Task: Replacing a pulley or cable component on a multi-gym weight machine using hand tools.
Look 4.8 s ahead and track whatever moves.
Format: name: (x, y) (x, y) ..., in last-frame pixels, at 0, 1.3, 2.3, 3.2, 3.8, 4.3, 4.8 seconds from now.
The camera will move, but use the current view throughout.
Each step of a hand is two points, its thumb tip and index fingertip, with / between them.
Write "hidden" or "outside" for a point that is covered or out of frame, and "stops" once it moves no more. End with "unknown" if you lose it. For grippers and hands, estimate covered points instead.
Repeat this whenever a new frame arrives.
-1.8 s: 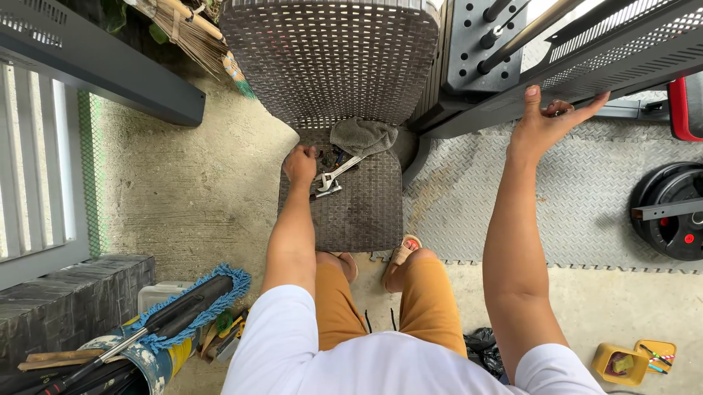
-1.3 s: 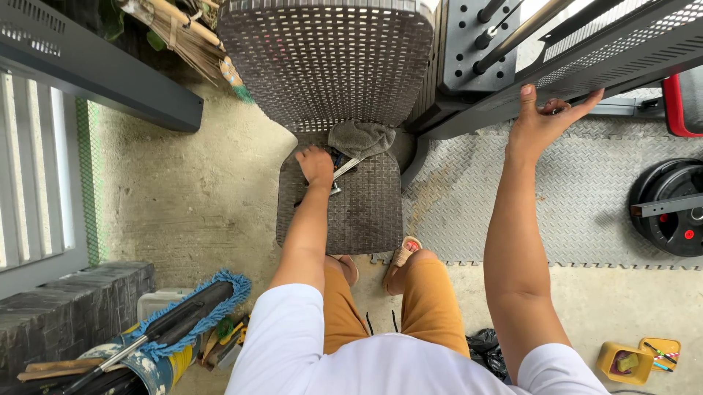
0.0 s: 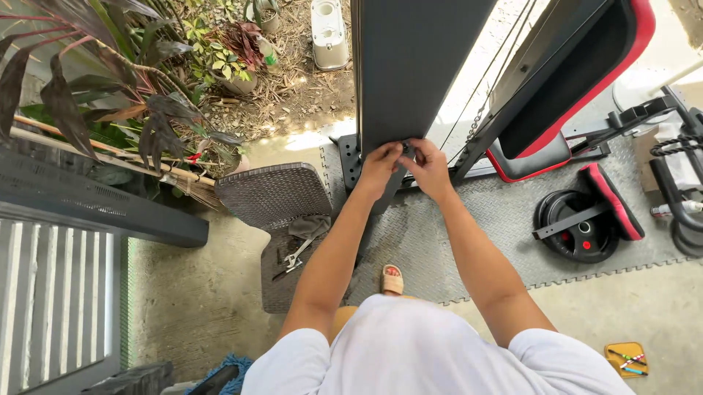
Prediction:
long dark grey metal shroud panel: (409, 71) (415, 98) (417, 99) stops
handful of small black bolts: (404, 150) (414, 166) (417, 169) (413, 174) (411, 170) (416, 169) (418, 169)
left hand: (399, 145)/(405, 146) (415, 165)/(415, 161) (400, 150)/(416, 149) (404, 152)/(416, 145) (403, 151)/(413, 141) (405, 152)/(414, 143) (399, 145)/(416, 142)
right hand: (401, 158)/(406, 143) (422, 172)/(427, 157) (424, 189)/(426, 177) (435, 162)/(432, 152) (428, 172)/(426, 163) (435, 170)/(425, 161) (428, 155)/(425, 148)

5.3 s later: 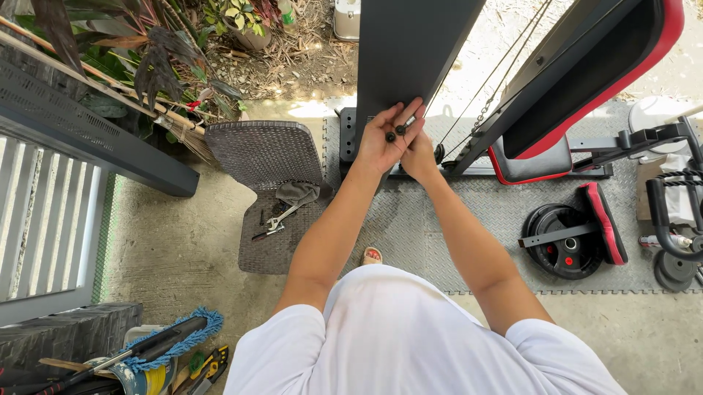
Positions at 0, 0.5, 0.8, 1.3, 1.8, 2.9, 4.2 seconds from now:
chrome ratchet wrench with red and black handle: (270, 232) (270, 232) (270, 232) (270, 232) (270, 232) (277, 227) (327, 118)
long dark grey metal shroud panel: (409, 66) (414, 62) (420, 70) (443, 83) (411, 138) (394, 138) (397, 66)
handful of small black bolts: (395, 134) (397, 148) (398, 146) hidden hidden hidden hidden
left hand: (392, 108)/(402, 105) (397, 127)/(405, 131) (399, 127)/(406, 130) (308, 219)/(312, 221) (285, 226)/(288, 227) (300, 255)/(300, 254) (377, 138)/(380, 147)
right hand: (395, 135)/(397, 127) (406, 120)/(396, 117) (406, 128)/(398, 121) (411, 139)/(433, 114) (392, 155)/(416, 137) (388, 150)/(407, 128) (365, 128)/(379, 132)

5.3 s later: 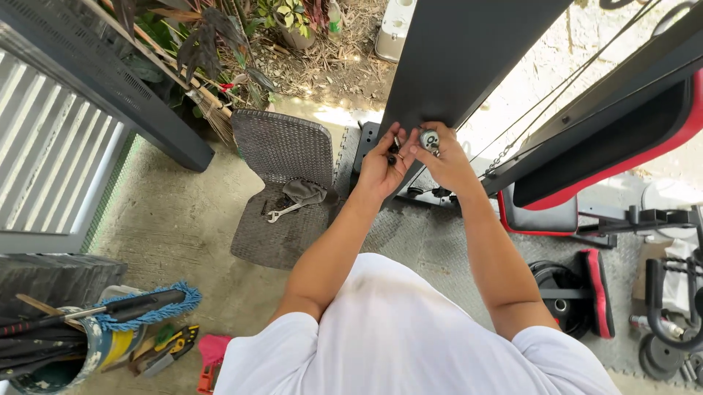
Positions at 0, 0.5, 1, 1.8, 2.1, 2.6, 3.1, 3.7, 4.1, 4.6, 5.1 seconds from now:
chrome ratchet wrench with red and black handle: (429, 142) (422, 155) (438, 150) (436, 155) (435, 156) (442, 152) (439, 142) (450, 139) (404, 156) (398, 149) (392, 160)
long dark grey metal shroud panel: (461, 66) (459, 64) (459, 68) (452, 71) (454, 71) (457, 69) (453, 68) (478, 67) (469, 99) (469, 110) (474, 77)
handful of small black bolts: (392, 156) (398, 164) (405, 174) (394, 152) (395, 152) (383, 154) hidden hidden hidden hidden (370, 178)
chrome hex bit socket: (397, 140) (408, 138) (416, 132) (408, 142) (409, 143) (416, 139) hidden hidden hidden hidden hidden
left hand: (388, 133)/(398, 125) (389, 140)/(404, 129) (401, 154)/(410, 155) (389, 141)/(397, 136) (389, 140)/(395, 133) (378, 139)/(390, 133) (412, 123)/(418, 131) (341, 157)/(349, 167) (306, 206)/(313, 215) (307, 195)/(312, 192) (362, 167)/(376, 145)
right hand: (413, 150)/(422, 129) (408, 159)/(403, 146) (416, 150)/(415, 140) (415, 154)/(418, 147) (417, 156)/(417, 145) (421, 154)/(422, 146) (436, 132)/(427, 141) (426, 147)/(433, 128) (415, 160)/(419, 140) (416, 160)/(422, 140) (392, 170)/(398, 155)

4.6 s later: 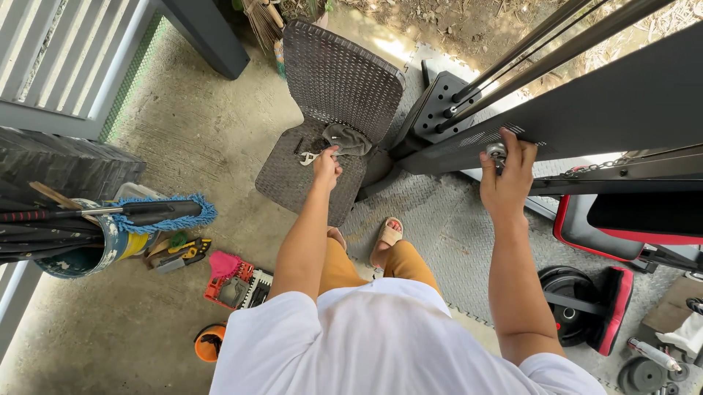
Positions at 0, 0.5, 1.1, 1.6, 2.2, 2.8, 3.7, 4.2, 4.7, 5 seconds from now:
chrome ratchet wrench with red and black handle: (497, 153) (474, 153) (494, 165) (484, 157) (493, 154) (495, 153) (542, 138) (513, 135) (515, 131) (582, 162)
long dark grey metal shroud panel: (582, 112) (617, 72) (645, 64) (650, 62) (652, 65) (628, 61) (478, 125) (472, 110) (469, 117) (611, 74)
handful of small black bolts: hidden (425, 160) (440, 180) (438, 169) (436, 157) (447, 159) hidden hidden hidden hidden
single black bolt: hidden hidden hidden hidden hidden (470, 146) (531, 116) (500, 114) (505, 107) (599, 114)
chrome hex bit socket: hidden hidden (475, 164) (466, 152) (477, 153) (485, 162) hidden hidden hidden hidden
left hand: (333, 147)/(338, 144) (421, 145)/(444, 122) (448, 153)/(456, 154) (451, 144)/(456, 140) (428, 126)/(454, 123) (439, 124)/(467, 119) (523, 67)/(509, 67) unknown
right hand: (485, 153)/(503, 132) (457, 160)/(469, 143) (464, 176)/(468, 157) (495, 154)/(470, 147) (475, 171)/(473, 144) (473, 164)/(473, 147) (528, 119)/(536, 114) (495, 115)/(503, 109) (502, 108)/(508, 104) (593, 118)/(606, 115)

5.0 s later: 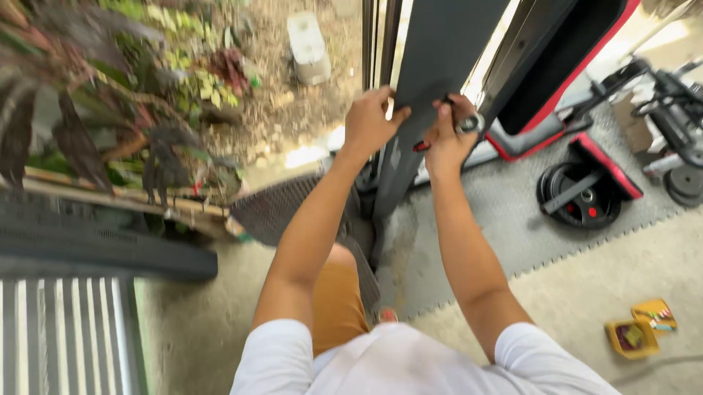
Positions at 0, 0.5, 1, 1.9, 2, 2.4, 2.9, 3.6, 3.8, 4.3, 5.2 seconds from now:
chrome ratchet wrench with red and black handle: (467, 125) (500, 119) (674, 11) outside outside outside outside outside outside outside outside
long dark grey metal shroud panel: (428, 82) outside outside outside outside outside outside outside outside outside outside
single black bolt: (446, 100) (473, 83) outside outside outside outside outside outside outside outside outside
left hand: (410, 107)/(396, 99) (454, 67)/(457, 22) outside outside outside outside outside outside outside outside outside
right hand: (446, 105)/(450, 96) (482, 77)/(495, 66) outside outside outside outside outside outside outside outside outside

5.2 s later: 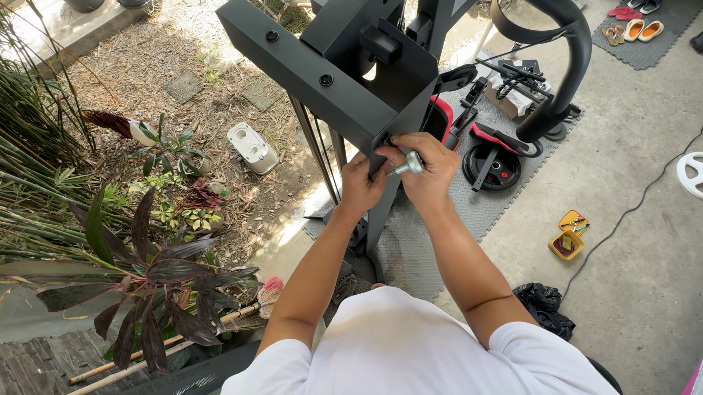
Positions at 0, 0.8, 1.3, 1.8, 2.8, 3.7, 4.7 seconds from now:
chrome ratchet wrench with red and black handle: (414, 162) (408, 160) (407, 161) (401, 166) (397, 164) (435, 206) (476, 158)
long dark grey metal shroud panel: (406, 123) (405, 122) (406, 121) (405, 118) (404, 121) (398, 151) (398, 151)
handful of small black bolts: hidden hidden hidden hidden hidden (412, 182) (440, 146)
single black bolt: (386, 140) (384, 141) (383, 139) (385, 138) hidden (377, 154) (377, 154)
chrome hex bit socket: (401, 170) (394, 167) (392, 166) (389, 171) (383, 168) (425, 213) (467, 167)
left hand: (389, 163)/(388, 155) (390, 153)/(385, 150) (387, 155)/(383, 153) (387, 155)/(382, 151) (383, 157)/(379, 151) (394, 179)/(409, 167) (443, 154)/(440, 142)
right hand: (384, 147)/(398, 138) (386, 149)/(392, 138) (390, 145)/(397, 138) (382, 143)/(394, 140) (379, 143)/(390, 145) (415, 209)/(414, 192) (445, 152)/(447, 139)

